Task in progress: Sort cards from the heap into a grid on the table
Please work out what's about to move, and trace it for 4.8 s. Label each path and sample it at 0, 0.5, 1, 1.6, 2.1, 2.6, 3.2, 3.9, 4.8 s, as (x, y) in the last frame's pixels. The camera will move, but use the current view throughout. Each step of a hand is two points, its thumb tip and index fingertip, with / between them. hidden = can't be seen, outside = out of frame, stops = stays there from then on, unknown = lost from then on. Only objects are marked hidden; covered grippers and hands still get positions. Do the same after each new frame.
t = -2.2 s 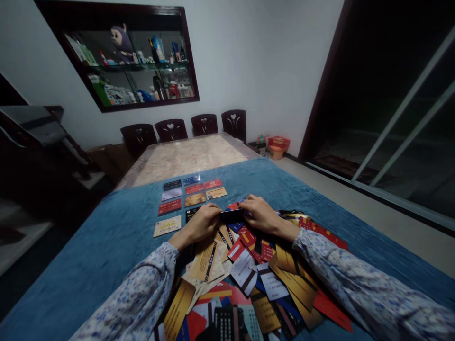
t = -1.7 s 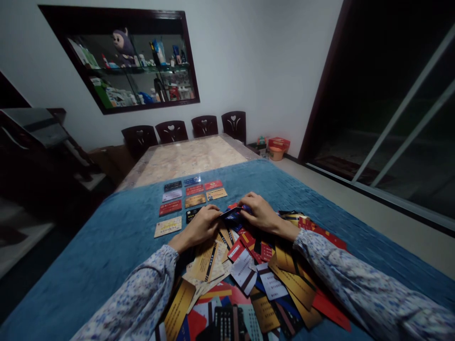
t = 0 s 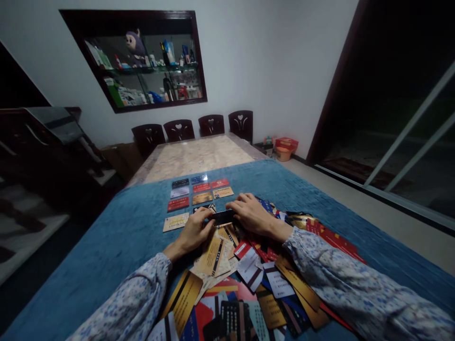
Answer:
blue card: (224, 217) (223, 217) (223, 217) (221, 216) (221, 215) (210, 198) (196, 179) stops
left hand: (212, 220)/(216, 219) (210, 222)/(218, 211) (209, 220)/(216, 210) (212, 225)/(217, 208) (212, 225)/(217, 207) (204, 210)/(208, 194) (191, 190)/(195, 181) (194, 185)/(195, 182) (193, 186)/(195, 184)
right hand: (235, 214)/(226, 210) (235, 222)/(226, 209) (235, 223)/(226, 209) (235, 218)/(229, 207) (235, 219)/(228, 207) (227, 205)/(218, 194) (210, 185)/(204, 180) stops

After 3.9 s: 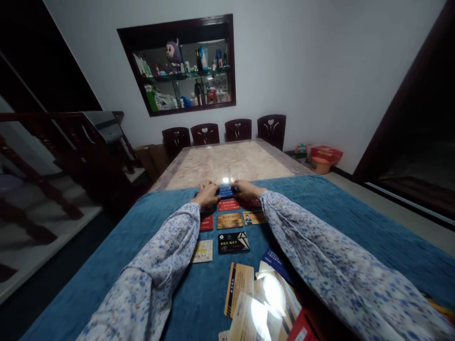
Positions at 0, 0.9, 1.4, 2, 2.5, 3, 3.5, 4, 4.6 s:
blue card: (274, 262) (274, 262) (274, 262) (274, 262) (274, 262) (274, 262) (274, 262) (266, 275) (265, 272)
left hand: (219, 198)/(220, 194) (218, 198)/(220, 195) (216, 197)/(220, 193) (229, 205)/(233, 197) (268, 250)/(277, 238) (288, 280)/(289, 250) (275, 293)/(282, 265) (260, 294)/(271, 271) (259, 295)/(270, 280)
right hand: (236, 196)/(231, 190) (236, 196)/(232, 192) (236, 196)/(232, 191) (257, 199)/(250, 193) (285, 226)/(275, 221) (292, 256)/(283, 247) (284, 272)/(277, 260) (277, 302)/(269, 274) (285, 302)/(281, 291)

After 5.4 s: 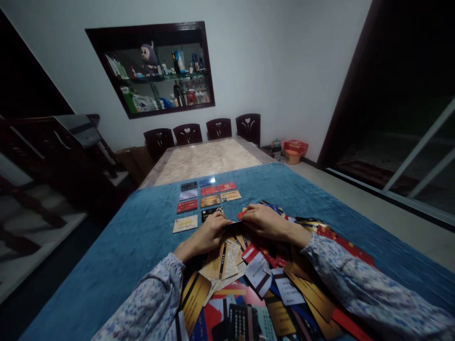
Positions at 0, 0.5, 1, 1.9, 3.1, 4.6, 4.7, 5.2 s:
blue card: (235, 224) (236, 222) (237, 220) (236, 221) (232, 222) (234, 216) stops
left hand: (224, 231)/(235, 228) (222, 230)/(232, 227) (225, 229)/(233, 227) (230, 225)/(235, 221) (221, 228)/(227, 224) (220, 224)/(227, 210) (220, 223)/(228, 209) (221, 223)/(226, 205)
right hand: (246, 223)/(246, 228) (250, 224)/(246, 225) (248, 219)/(246, 221) (238, 219)/(234, 218) (244, 220)/(236, 217) (244, 220)/(235, 208) stops

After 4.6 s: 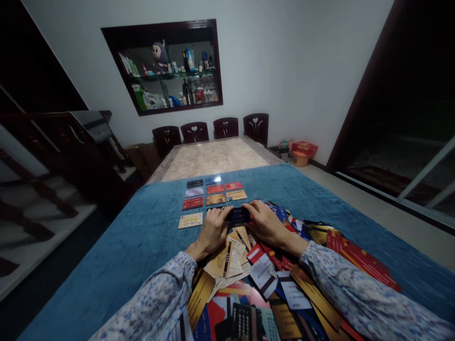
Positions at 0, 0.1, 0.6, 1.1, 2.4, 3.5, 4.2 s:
blue card: (239, 215) (239, 214) (239, 213) (234, 202) (213, 179) stops
left hand: (225, 222)/(233, 209) (226, 222)/(233, 208) (226, 222)/(232, 204) (223, 213)/(228, 196) (208, 186)/(210, 180) (208, 187)/(209, 184) (207, 186)/(209, 180)
right hand: (250, 220)/(241, 207) (250, 219)/(241, 207) (252, 217)/(243, 205) (246, 207)/(237, 195) (221, 184)/(219, 179) (222, 183)/(217, 181) (224, 183)/(217, 175)

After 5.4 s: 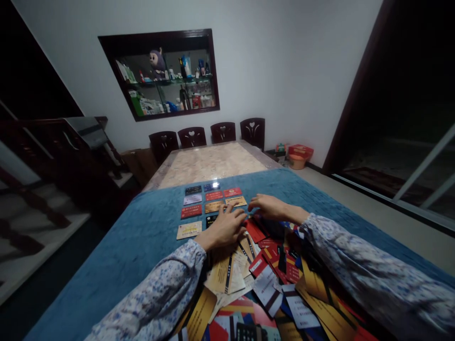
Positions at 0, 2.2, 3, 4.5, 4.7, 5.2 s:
red card: (255, 230) (242, 232) (241, 232) (235, 226) stops
left hand: (244, 230)/(249, 220) (238, 247)/(242, 247) unknown
right hand: (256, 212)/(249, 214) (252, 235)/(248, 234) (248, 233)/(244, 235) (251, 223)/(240, 220) (249, 224)/(239, 219) (247, 225)/(240, 217)

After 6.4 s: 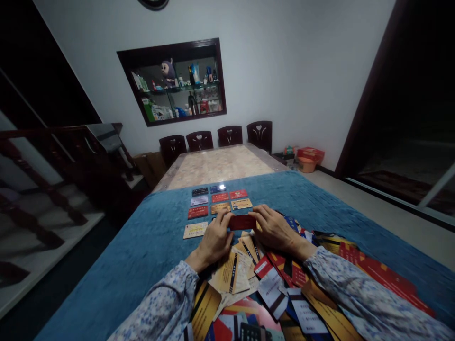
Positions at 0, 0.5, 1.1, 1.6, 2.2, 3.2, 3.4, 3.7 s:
red card: (242, 223) (244, 221) (225, 203) (219, 195) stops
left hand: (229, 231)/(236, 215) (230, 228)/(236, 212) (215, 212)/(220, 198) (211, 202)/(215, 195) (213, 203)/(214, 199) stops
right hand: (258, 223)/(247, 217) (256, 223)/(246, 216) (237, 207)/(230, 199) (230, 199)/(227, 197) stops

